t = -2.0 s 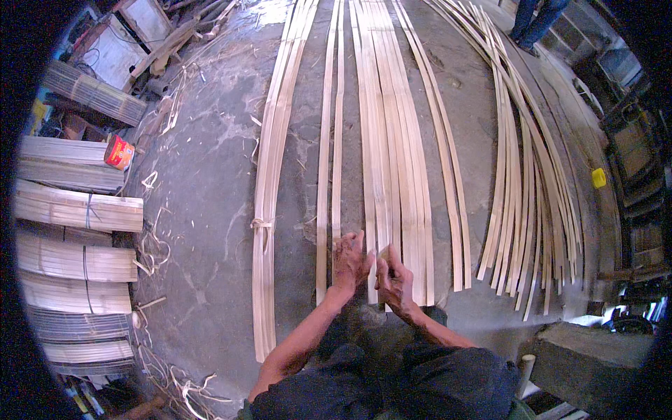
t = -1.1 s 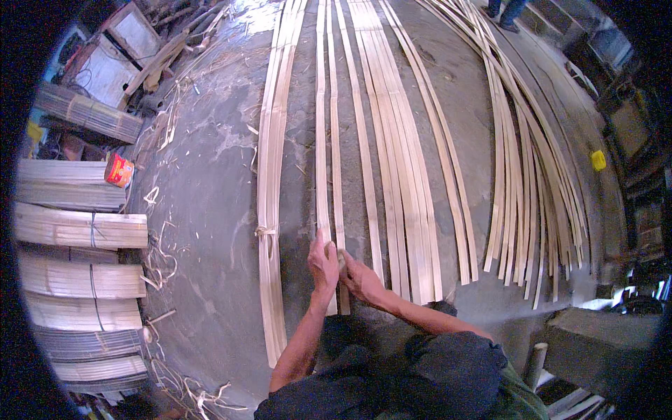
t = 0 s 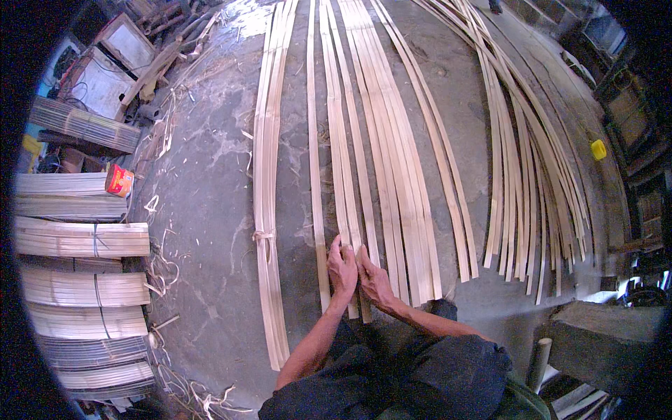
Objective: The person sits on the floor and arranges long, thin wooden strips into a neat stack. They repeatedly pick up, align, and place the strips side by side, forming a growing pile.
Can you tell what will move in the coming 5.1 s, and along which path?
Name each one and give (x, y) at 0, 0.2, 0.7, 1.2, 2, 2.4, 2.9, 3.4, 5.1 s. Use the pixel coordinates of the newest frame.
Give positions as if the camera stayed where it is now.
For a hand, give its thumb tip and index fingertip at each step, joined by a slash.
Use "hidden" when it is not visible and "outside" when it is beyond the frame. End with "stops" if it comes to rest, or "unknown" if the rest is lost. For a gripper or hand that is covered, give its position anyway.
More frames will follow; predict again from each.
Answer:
long thin bamboo strip: (359, 142) (359, 142) (359, 142) (354, 141) (367, 142) (371, 148) (377, 149) (381, 132) (360, 140)
long thin bamboo strip: (435, 136) (435, 136) (435, 136) (435, 136) (435, 136) (435, 136) (435, 136) (469, 130) (385, 142)
left hand: (349, 246)/(339, 236) (349, 247)/(340, 239) (351, 248)/(339, 238) (351, 250)/(337, 240) (355, 245)/(337, 231) (384, 234)/(368, 213) (379, 236)/(362, 216) (391, 242)/(379, 218) (364, 224)/(353, 221)
right hand: (360, 265)/(365, 244) (359, 265)/(364, 246) (358, 260)/(361, 243) (370, 264)/(375, 235) (380, 266)/(389, 246) (379, 267)/(385, 242) (439, 252)/(443, 238) (461, 253)/(468, 240) (381, 261)/(391, 241)

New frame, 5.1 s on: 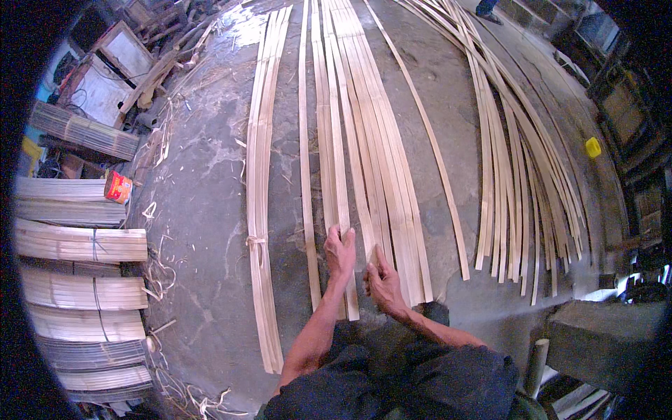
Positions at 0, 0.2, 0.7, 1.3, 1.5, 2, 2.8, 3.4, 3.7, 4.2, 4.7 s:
long thin bamboo strip: (354, 147) (352, 148) (358, 146) (358, 144) (355, 143) (357, 144) (334, 149) (337, 158) (338, 162) (341, 150) (322, 144)
left hand: (351, 230)/(340, 228) (350, 236)/(338, 231) (361, 236)/(351, 232) (361, 235)/(353, 232) (361, 236)/(351, 232) (366, 241)/(362, 232) (344, 246)/(336, 226) (343, 244)/(334, 221) (340, 243)/(332, 220) (356, 235)/(345, 226) (334, 224)/(325, 220)
right hand: (369, 266)/(378, 246) (370, 273)/(378, 254) (374, 267)/(383, 248) (376, 276)/(383, 258) (373, 275)/(380, 257) (378, 282)/(385, 259) (351, 284)/(364, 255) (355, 298)/(368, 265) (355, 297)/(367, 266) (366, 302)/(374, 268) (351, 299)/(354, 270)

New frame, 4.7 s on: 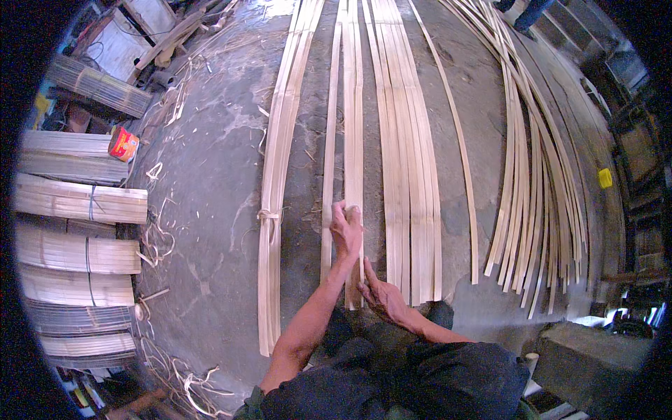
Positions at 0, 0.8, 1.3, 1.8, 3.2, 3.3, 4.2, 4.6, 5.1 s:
long thin bamboo strip: (460, 132) (460, 132) (460, 132) (460, 132) (460, 132) (460, 132) (460, 132) (465, 147) (449, 140)
long thin bamboo strip: (381, 126) (381, 126) (385, 138) (384, 137) (370, 137) (369, 142) (369, 131) stops
left hand: (355, 207)/(346, 203) (343, 218)/(334, 213) (347, 224)/(332, 208) (346, 236)/(330, 215) (356, 235)/(355, 216) (352, 233)/(352, 215) (359, 243)/(361, 225) (410, 254)/(407, 225) (432, 261)/(436, 237)
right hand: (362, 287)/(369, 257) (381, 277)/(378, 262) (386, 265)/(394, 241) (387, 267)/(398, 243) (365, 258)/(372, 233) (362, 259)/(370, 233) (391, 252)/(392, 238) (470, 253)/(479, 246) (448, 258)/(457, 242)

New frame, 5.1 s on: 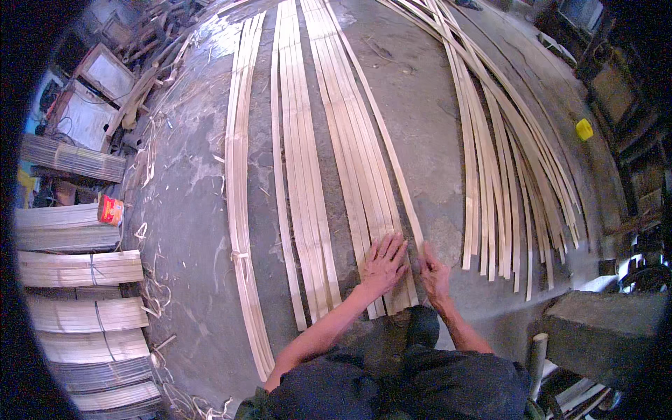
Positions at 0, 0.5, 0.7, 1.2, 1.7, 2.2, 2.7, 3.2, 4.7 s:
long thin bamboo strip: (277, 155) (277, 155) (277, 155) (277, 155) (277, 155) (277, 155) (277, 155) (274, 160) (244, 188)
long thin bamboo strip: (289, 154) (289, 154) (289, 154) (289, 154) (289, 154) (289, 154) (289, 154) (280, 159) (268, 168)
long thin bamboo strip: (388, 144) (384, 149) (374, 150) hidden hidden hidden hidden hidden hidden
long thin bamboo strip: hidden hidden hidden (327, 156) (325, 155) (312, 153) (303, 155) stops
left hand: (406, 266)/(405, 242) (398, 259)/(393, 236) (378, 233)/(369, 221) (354, 245)/(349, 236) (352, 243)/(340, 230) (343, 248)/(334, 241) (320, 247)/(310, 239) (300, 258)/(284, 247) (298, 241)/(285, 230)
right hand: (421, 260)/(427, 241) (414, 265)/(422, 248) (390, 268)/(394, 251) (357, 284)/(362, 262) (357, 282)/(359, 263) (354, 294)/(355, 272) (333, 300)/(332, 274) (309, 307)/(317, 274) (299, 316)/(307, 279)

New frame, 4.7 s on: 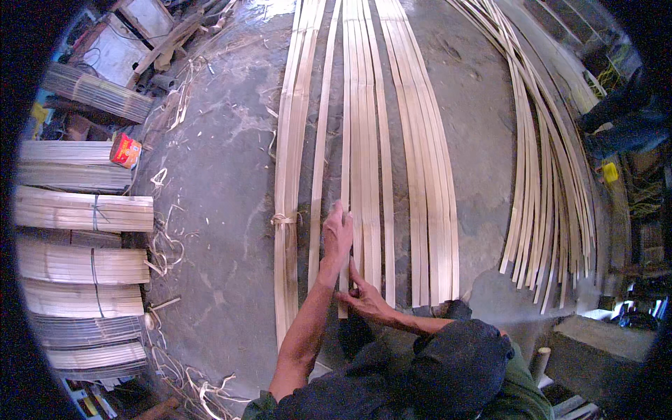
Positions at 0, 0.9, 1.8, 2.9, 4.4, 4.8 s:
long thin bamboo strip: (320, 131) (320, 131) (325, 145) (342, 127) (347, 127) (347, 127)
long thin bamboo strip: (346, 131) (350, 153) (354, 129) stops
long thin bamboo strip: (385, 132) (385, 132) (385, 132) (385, 132) (393, 147) (385, 131)
left hand: (351, 215)/(336, 201) (350, 216)/(342, 200) (339, 219)/(321, 205) (343, 235)/(331, 224) (384, 236)/(379, 213) (391, 245)/(378, 216)
right hand: (339, 294)/(353, 257) (363, 274)/(358, 251) (362, 280)/(359, 255) (378, 285)/(374, 266) (383, 285)/(384, 267) (407, 272)/(413, 249)

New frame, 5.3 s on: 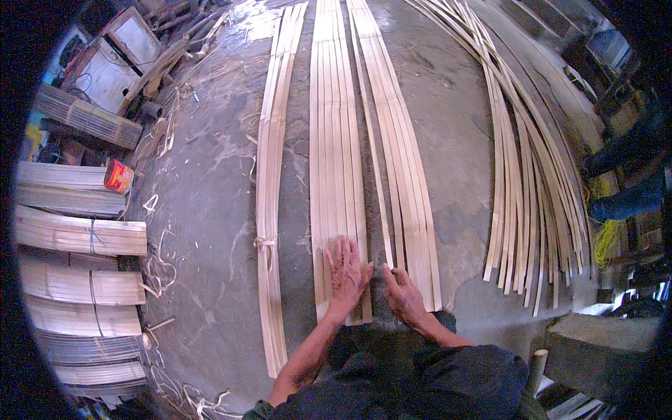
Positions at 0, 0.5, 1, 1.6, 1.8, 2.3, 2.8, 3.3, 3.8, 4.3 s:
long thin bamboo strip: (417, 149) (417, 149) (417, 149) (417, 149) (417, 149) (417, 148) (421, 148) (376, 149) (366, 150) (358, 150)
left hand: (371, 264)/(352, 242) (367, 263)/(354, 244) (364, 265)/(358, 245) (367, 265)/(357, 244) (383, 254)/(369, 234) (393, 253)/(377, 232) (367, 247)/(357, 224) (365, 250)/(358, 228) unknown
right hand: (388, 290)/(388, 265) (378, 280)/(387, 258) (371, 278)/(380, 257) (386, 277)/(396, 260) (387, 278)/(397, 260) (430, 271)/(438, 253) (439, 264)/(441, 254) (387, 264)/(395, 244) (375, 272)/(383, 254) (373, 279)/(377, 258)

